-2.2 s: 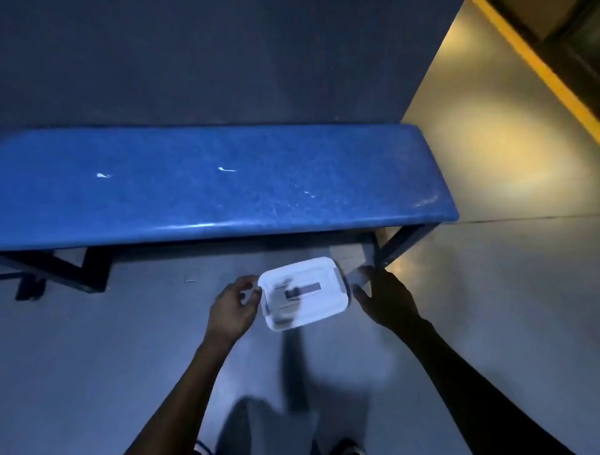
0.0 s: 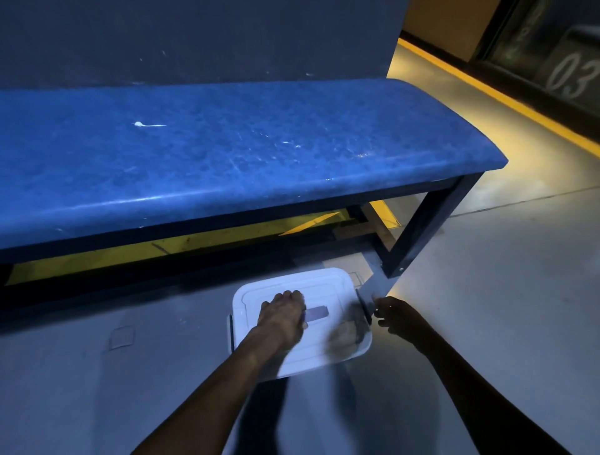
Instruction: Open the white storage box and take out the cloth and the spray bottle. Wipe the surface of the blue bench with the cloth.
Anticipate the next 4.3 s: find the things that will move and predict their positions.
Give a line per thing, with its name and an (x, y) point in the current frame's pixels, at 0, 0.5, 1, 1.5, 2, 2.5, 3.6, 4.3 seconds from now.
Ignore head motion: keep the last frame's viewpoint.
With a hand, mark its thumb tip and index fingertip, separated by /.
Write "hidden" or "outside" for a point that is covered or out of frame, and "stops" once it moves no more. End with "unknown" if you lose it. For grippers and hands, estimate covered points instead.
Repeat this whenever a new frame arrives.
white plastic box lid: (302, 319) (164, 331) (100, 423) (94, 405) stops
blue-purple cloth: hidden (269, 339) (269, 339) (275, 328) (284, 324) (115, 352) (28, 403) outside
pink spray bottle: hidden (319, 331) (319, 331) (319, 332) (320, 331) (299, 314) (171, 353) (171, 353)
left hand: (302, 320)/(300, 307) (158, 340)/(162, 318) (126, 376)/(115, 373) (291, 338)/(277, 315) (279, 325)/(282, 300) (108, 348)/(114, 321) (19, 384)/(25, 360) outside
right hand: (374, 297)/(374, 310) (356, 288)/(357, 305) (332, 299)/(341, 298) (322, 319)/(332, 314) (309, 324)/(321, 320) (299, 294)/(299, 284) (175, 377)/(197, 334) (173, 144)/(208, 133)

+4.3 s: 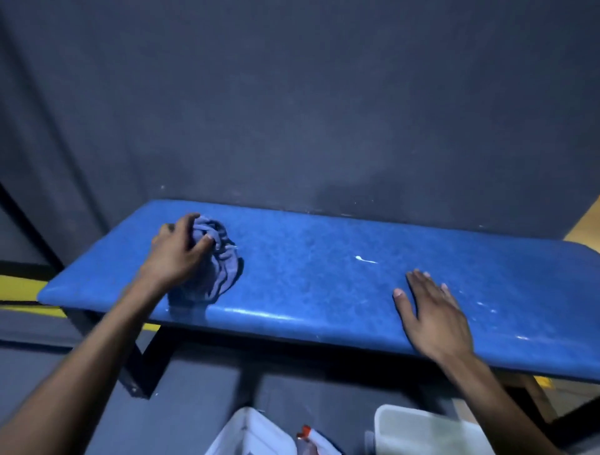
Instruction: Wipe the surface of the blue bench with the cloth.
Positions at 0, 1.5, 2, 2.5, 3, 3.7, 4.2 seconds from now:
blue-purple cloth: (214, 260) (273, 247) (256, 255) (305, 281) (319, 273) (280, 266) (280, 272)
left hand: (212, 236)/(202, 223) (282, 248)/(280, 238) (259, 252)/(255, 243) (303, 285)/(303, 273) (325, 281)/(320, 269) (282, 274)/(279, 266) (285, 282)/(283, 272)
right hand: (400, 293)/(411, 278) (395, 298)/(392, 272) stops

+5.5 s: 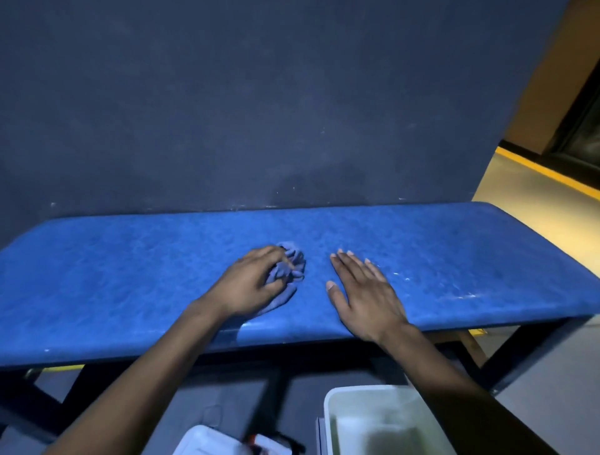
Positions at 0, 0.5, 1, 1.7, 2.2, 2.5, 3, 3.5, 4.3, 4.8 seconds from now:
blue-purple cloth: (284, 272) (291, 263) (286, 241) (287, 264) (283, 251) (246, 245) (198, 247) (261, 287) (367, 253) (363, 253)
left hand: (282, 278)/(286, 271) (294, 274)/(290, 267) (302, 256)/(297, 246) (286, 268)/(289, 268) (288, 250)/(289, 252) (257, 240)/(259, 236) (205, 250)/(212, 245) (264, 302)/(269, 286) (385, 262)/(381, 251) (373, 256)/(373, 247)
right hand: (331, 284)/(335, 255) (330, 284)/(336, 256) (331, 284)/(336, 256) (332, 284)/(336, 256) (332, 284)/(337, 257) (332, 284)/(336, 256) (332, 285)/(336, 256) (333, 285)/(336, 257) (446, 281)/(442, 262) (447, 280)/(442, 258)

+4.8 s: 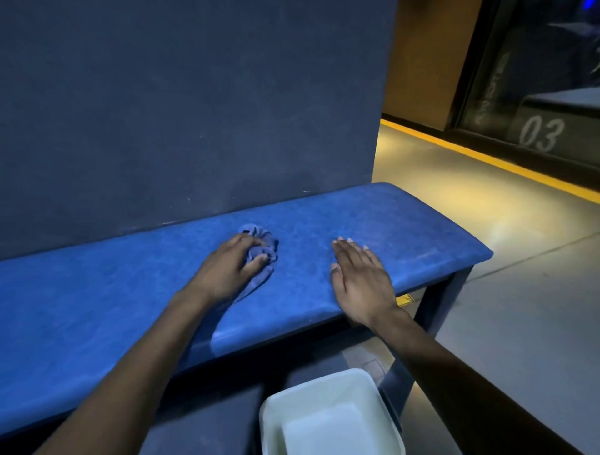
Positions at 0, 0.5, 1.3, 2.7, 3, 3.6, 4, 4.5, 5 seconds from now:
blue-purple cloth: (257, 255) (244, 252) (284, 270) (256, 253) (148, 286) (213, 297) (189, 264) (144, 296) (145, 296)
left hand: (266, 256)/(267, 246) (253, 248)/(256, 245) (284, 274)/(291, 271) (263, 258)/(266, 257) (153, 287)/(156, 282) (218, 303)/(221, 293) (197, 262)/(198, 257) (150, 292)/(156, 286) (146, 289)/(151, 283)
right hand: (338, 265)/(338, 243) (337, 267)/(337, 244) (336, 268)/(337, 247) (335, 267)/(336, 244) (335, 267)/(338, 245) (335, 268)/(337, 246) (334, 269)/(334, 247) outside/(217, 433) outside

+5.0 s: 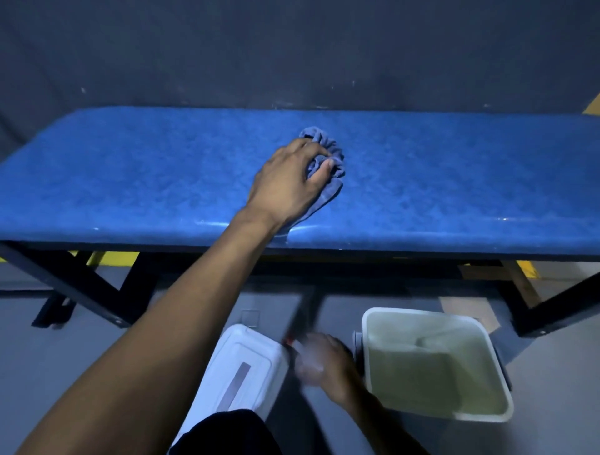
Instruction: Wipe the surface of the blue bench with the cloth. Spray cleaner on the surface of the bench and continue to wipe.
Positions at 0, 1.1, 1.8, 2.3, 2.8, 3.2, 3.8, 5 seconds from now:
blue-purple cloth: (322, 169) (322, 166) (322, 166) (322, 166) (324, 166) (319, 165) (165, 169) (169, 170)
pink spray bottle: (307, 361) (471, 329) (463, 273) (556, 267) (589, 277) (541, 294) (305, 258) (306, 355)
left hand: (330, 160)/(327, 158) (329, 160)/(326, 161) (330, 160)/(328, 161) (331, 160)/(328, 159) (332, 159)/(328, 159) (326, 163)/(323, 160) (167, 162)/(161, 159) (171, 164)/(166, 162)
right hand: (303, 368)/(305, 342) (417, 232)/(402, 201) (417, 189)/(397, 189) (529, 181)/(504, 178) (545, 188)/(516, 188) (490, 202)/(478, 225) (258, 176)/(247, 165) (290, 280)/(309, 295)

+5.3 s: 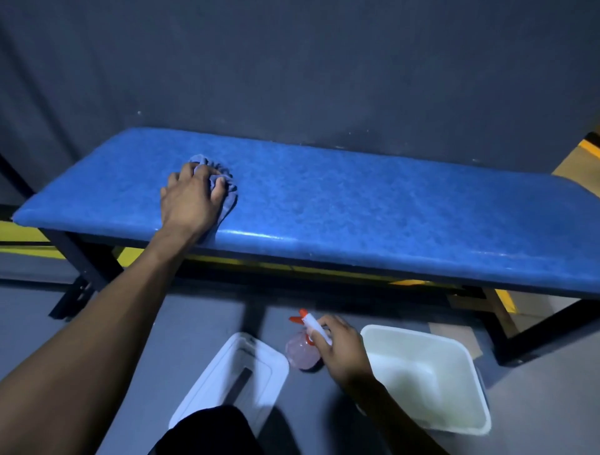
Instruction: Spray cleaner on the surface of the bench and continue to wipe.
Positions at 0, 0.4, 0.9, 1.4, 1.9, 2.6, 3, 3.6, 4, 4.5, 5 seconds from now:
blue-purple cloth: (217, 188) (217, 186) (217, 184) (289, 185) (284, 166) (316, 173) (302, 185) (362, 186) (412, 205) (395, 181) (318, 154)
pink spray bottle: (305, 346) (303, 360) (307, 345) stops
left hand: (221, 181)/(212, 178) (221, 180)/(214, 178) (221, 180)/(214, 178) (296, 190)/(293, 189) (300, 166)/(294, 170) (324, 177)/(322, 178) (313, 181)/(310, 181) (370, 184)/(366, 180) (416, 209)/(414, 209) (402, 182)/(399, 183) (330, 157)/(331, 158)
right hand: (311, 329)/(316, 336) (308, 349)/(311, 352) (298, 245)/(292, 248) (344, 216)/(345, 194) (344, 216)/(345, 195) (345, 215)/(348, 192) (446, 222)/(452, 206) (456, 231)/(465, 213) (455, 232)/(462, 213) stops

